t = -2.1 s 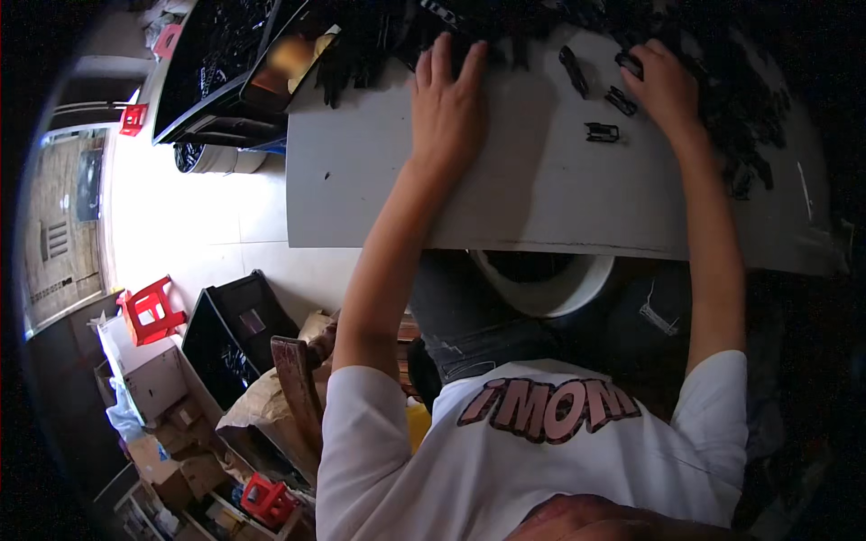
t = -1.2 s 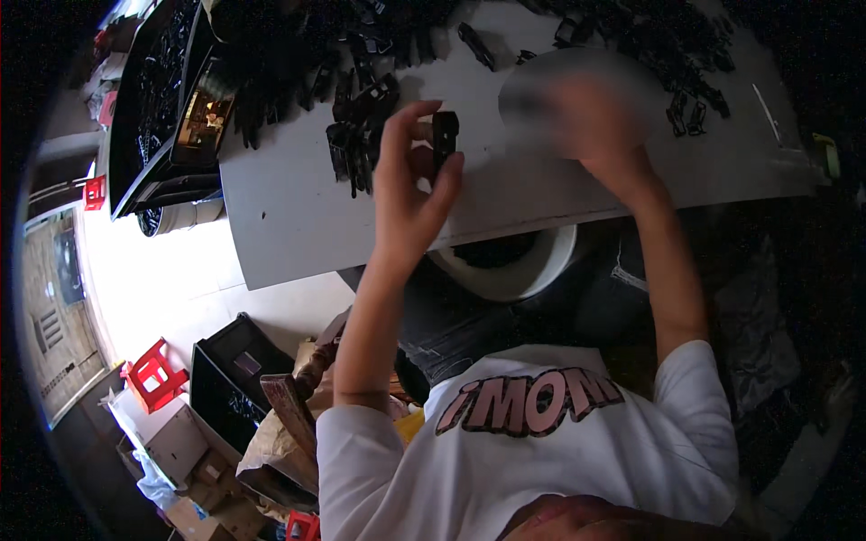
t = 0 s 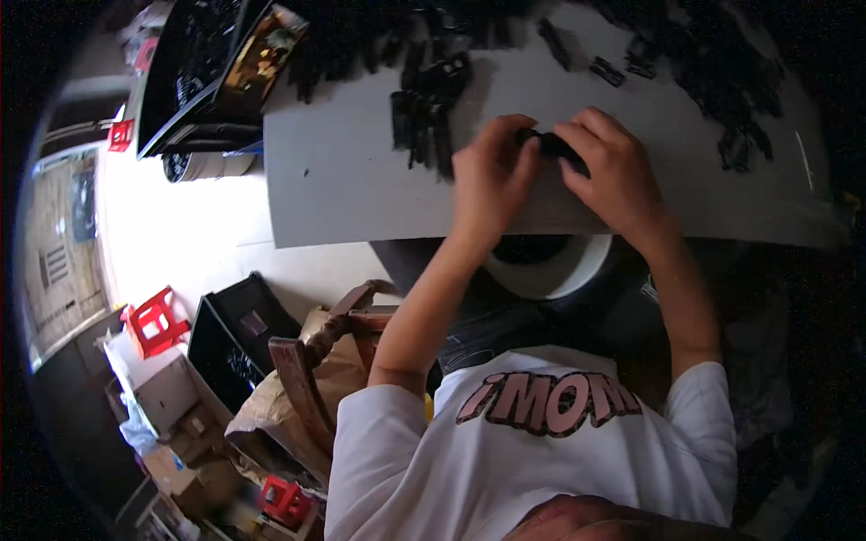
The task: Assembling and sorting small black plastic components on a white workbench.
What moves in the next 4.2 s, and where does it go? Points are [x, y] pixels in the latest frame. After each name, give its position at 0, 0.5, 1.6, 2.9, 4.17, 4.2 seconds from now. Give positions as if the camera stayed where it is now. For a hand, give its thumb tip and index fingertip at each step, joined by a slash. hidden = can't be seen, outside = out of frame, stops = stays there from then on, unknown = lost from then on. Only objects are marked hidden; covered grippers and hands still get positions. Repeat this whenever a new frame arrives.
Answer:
small black plastic clip: [558, 146] [561, 163] hidden hidden hidden hidden
small black plastic clip: [606, 72] [606, 72] [606, 72] [593, 68] [568, 156] [571, 159]
small black plastic cover: hidden hidden [649, 32] [602, 77] [586, 162] [588, 165]
left hand: [531, 146]/[527, 127] [542, 161]/[536, 135] [448, 72]/[448, 44] [529, 148]/[531, 126] [542, 160]/[537, 129] [543, 161]/[538, 132]
right hand: [564, 162]/[557, 130] [570, 178]/[568, 171] [637, 31]/[637, 6] [594, 76]/[601, 56] [565, 174]/[572, 153] [564, 177]/[572, 159]

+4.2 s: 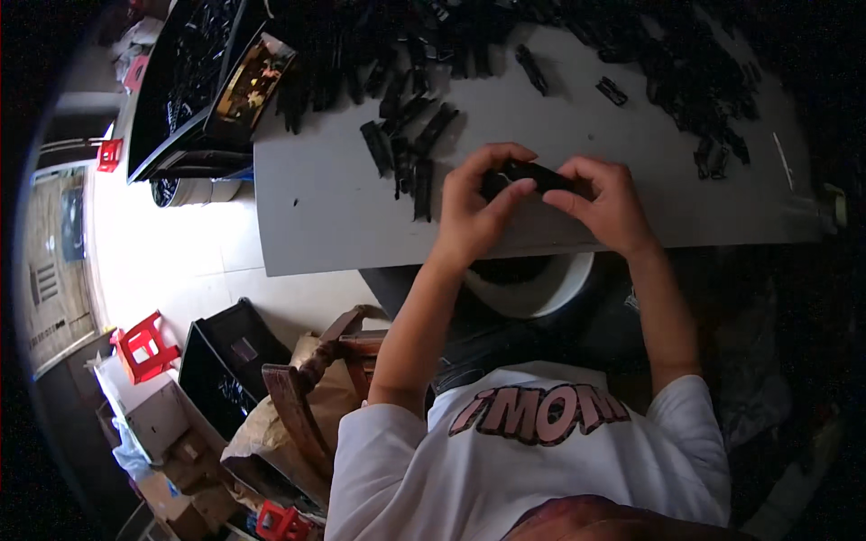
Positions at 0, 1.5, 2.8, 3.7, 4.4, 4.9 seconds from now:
long black plastic part: [433, 128] [521, 185] [517, 180] [547, 241] hidden hidden
small black plastic clip: [612, 91] [612, 91] [541, 180] [595, 248] hidden hidden
small black plastic cover: hidden [610, 168] [566, 185] [582, 252] hidden hidden
small black plastic clip: hidden hidden hidden [711, 161] [681, 170] [601, 179]
left hand: [528, 184]/[523, 156] [519, 197]/[517, 168] [525, 188]/[523, 163] [537, 245]/[546, 216] [560, 290]/[580, 263] [516, 118]/[532, 93]
right hand: [548, 198]/[555, 180] [614, 165]/[601, 144] [562, 190]/[553, 161] [554, 262]/[572, 249] [673, 169]/[678, 160] [628, 123]/[636, 118]

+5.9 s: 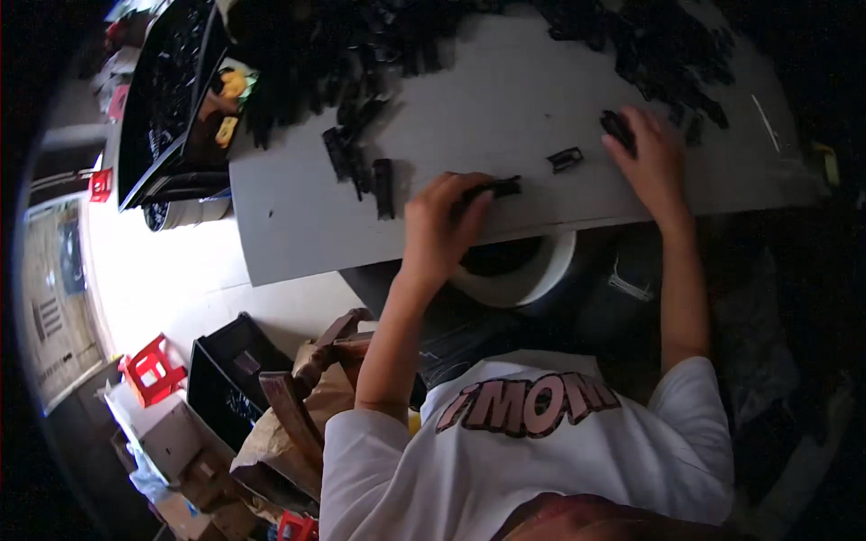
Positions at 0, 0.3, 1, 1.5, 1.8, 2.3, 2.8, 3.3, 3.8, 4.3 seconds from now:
long black plastic part: [491, 189] [496, 190] [492, 196] [501, 207] hidden hidden hidden hidden hidden hidden
small black plastic clip: [564, 160] [564, 162] [518, 189] [530, 208] hidden hidden hidden hidden hidden hidden
small black plastic cover: [617, 130] [584, 161] [531, 195] [541, 209] hidden hidden hidden hidden hidden hidden
long black plastic part: [384, 188] [384, 188] [384, 188] [384, 188] [384, 188] [420, 171] [442, 174] [471, 183] stops
small black plastic clip: hidden hidden hidden hidden hidden [539, 94] [518, 98] [545, 142] stops
small black plastic cover: hidden hidden hidden hidden hidden [580, 58] [580, 58] [580, 58] [587, 136] [554, 145]
left hand: [484, 201]/[484, 178] [486, 210]/[490, 182] [501, 200]/[502, 171] [501, 215]/[503, 185] [378, 186]/[386, 170] [403, 178]/[422, 136] [427, 183]/[443, 160] [464, 196]/[465, 169] stops
right hand: [617, 132]/[624, 112] [582, 166]/[572, 141] [531, 200]/[519, 175] [517, 222]/[529, 208] [609, 75]/[615, 65] [645, 71]/[639, 59] [534, 113]/[516, 89] [597, 56]/[595, 42] [593, 131]/[597, 117] [544, 148]/[547, 123]

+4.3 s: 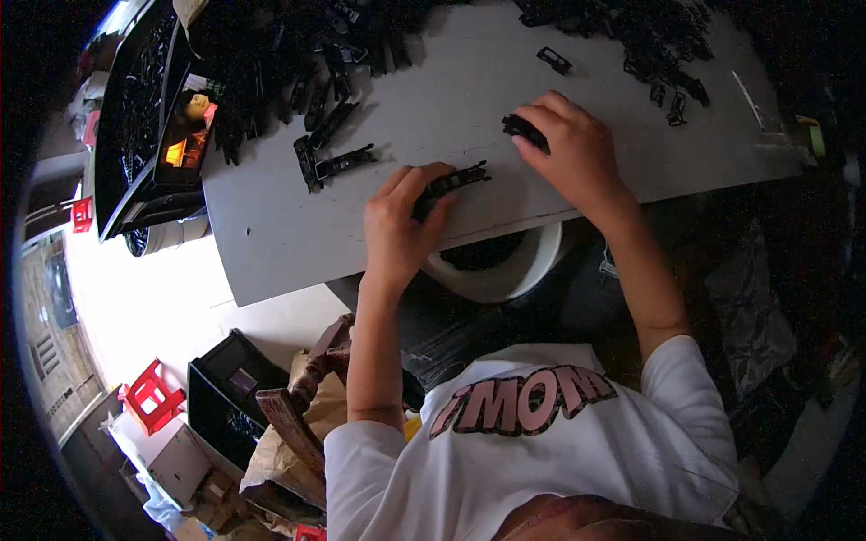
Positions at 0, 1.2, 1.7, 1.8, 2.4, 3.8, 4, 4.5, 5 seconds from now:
long black plastic part: [453, 181] [440, 197] [368, 231] [338, 215] hidden hidden hidden hidden hidden
small black plastic clip: [517, 127] [475, 194] hidden hidden hidden hidden hidden hidden hidden
small black plastic cover: [530, 134] [489, 195] hidden hidden hidden hidden hidden hidden hidden
long black plastic part: [345, 161] [345, 161] [345, 161] [345, 161] [410, 173] [455, 179] [440, 184] [488, 235] hidden
small black plastic clip: [553, 61] [553, 61] [544, 82] [543, 99] [544, 108] [501, 156] [472, 175] [518, 231] hidden
small black plastic cover: hidden hidden hidden hidden [557, 39] [518, 159] [491, 181] [532, 232] hidden
left hand: [447, 196]/[446, 169] [450, 201]/[452, 172] [375, 199]/[368, 192] [354, 193]/[344, 177] [398, 189]/[405, 161] [448, 195]/[443, 170] [450, 195]/[443, 170] [491, 239]/[492, 205] [478, 223]/[488, 200]
right hand: [520, 137]/[522, 111] [476, 206]/[492, 192] [544, 76]/[541, 60] [547, 92]/[544, 80] [558, 36]/[551, 20] [516, 163]/[500, 138] [488, 184]/[470, 159] [515, 248]/[526, 225] [605, 53]/[601, 28]

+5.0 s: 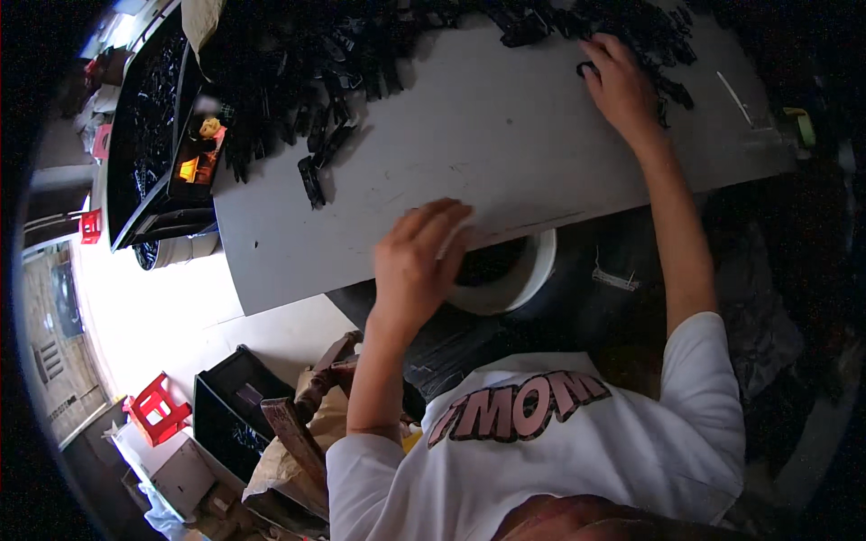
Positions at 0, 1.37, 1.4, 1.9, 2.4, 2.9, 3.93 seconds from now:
long black plastic part: [311, 183] [311, 183] [311, 183] [311, 183] [302, 184] [418, 189] [459, 184]
small black plastic clip: hidden [514, 157] [514, 157] [512, 159] [510, 157] [514, 161] [477, 182]
small black plastic cover: hidden [584, 70] [583, 74] [598, 124] [522, 150] [526, 166] [491, 188]
left hand: [467, 235]/[475, 212] [425, 224]/[432, 208] [433, 219]/[441, 203] [492, 178]/[496, 141] [306, 196]/[284, 168] [428, 190]/[415, 174] [441, 172]/[448, 162]
right hand: [587, 67]/[581, 42] [590, 75]/[581, 56] [589, 80]/[580, 61] [589, 126]/[599, 109] [525, 164]/[527, 137] [520, 170]/[524, 149] [486, 194]/[476, 167]

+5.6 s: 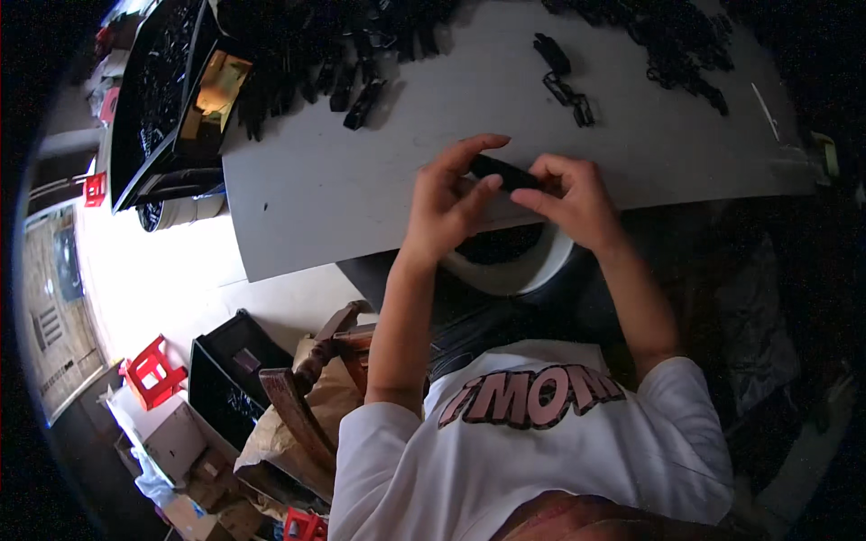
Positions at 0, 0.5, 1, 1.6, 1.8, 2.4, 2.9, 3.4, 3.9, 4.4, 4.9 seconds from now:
long black plastic part: [498, 172] [501, 178] [395, 177] hidden hidden hidden hidden hidden hidden hidden hidden
long black plastic part: [364, 103] [364, 103] [364, 103] [366, 102] [392, 120] [480, 172] [486, 166] [486, 172] [369, 155] hidden hidden
small black plastic clip: [583, 110] [610, 113] [552, 150] [552, 150] [552, 150] [534, 153] [512, 168] [508, 178] hidden hidden hidden
small black plastic cover: hidden hidden hidden hidden hidden [546, 161] [519, 173] [516, 181] hidden hidden hidden
small black plastic clip: [559, 88] [559, 88] [559, 88] [559, 88] [559, 88] [559, 88] [559, 88] [559, 88] [559, 88] [559, 88] [526, 93]
small black plastic cover: [551, 53] [551, 53] [551, 53] [551, 53] [551, 53] [551, 53] [551, 53] [551, 53] [563, 48] [599, 79] [543, 92]
long black plastic part: [342, 88] [342, 88] [342, 88] [342, 88] [342, 88] [342, 88] [342, 88] [342, 88] [342, 88] [328, 111] [461, 161]
left hand: [496, 180]/[500, 141] [493, 179]/[501, 147] [411, 170]/[421, 157] [363, 126]/[346, 108] [388, 133]/[375, 116] [476, 149]/[466, 146] [494, 155]/[487, 147] [494, 173]/[492, 157] [390, 145]/[388, 130] [339, 124]/[320, 114] [450, 176]/[444, 152]
right hand: [518, 196]/[529, 187] [594, 114]/[600, 94] [559, 59]/[570, 51] [596, 53]/[597, 24] [588, 128]/[592, 96] [541, 164]/[540, 135] [513, 184]/[511, 150] [548, 151]/[549, 129] [568, 50]/[578, 30] [613, 77]/[619, 66] [547, 97]/[537, 74]

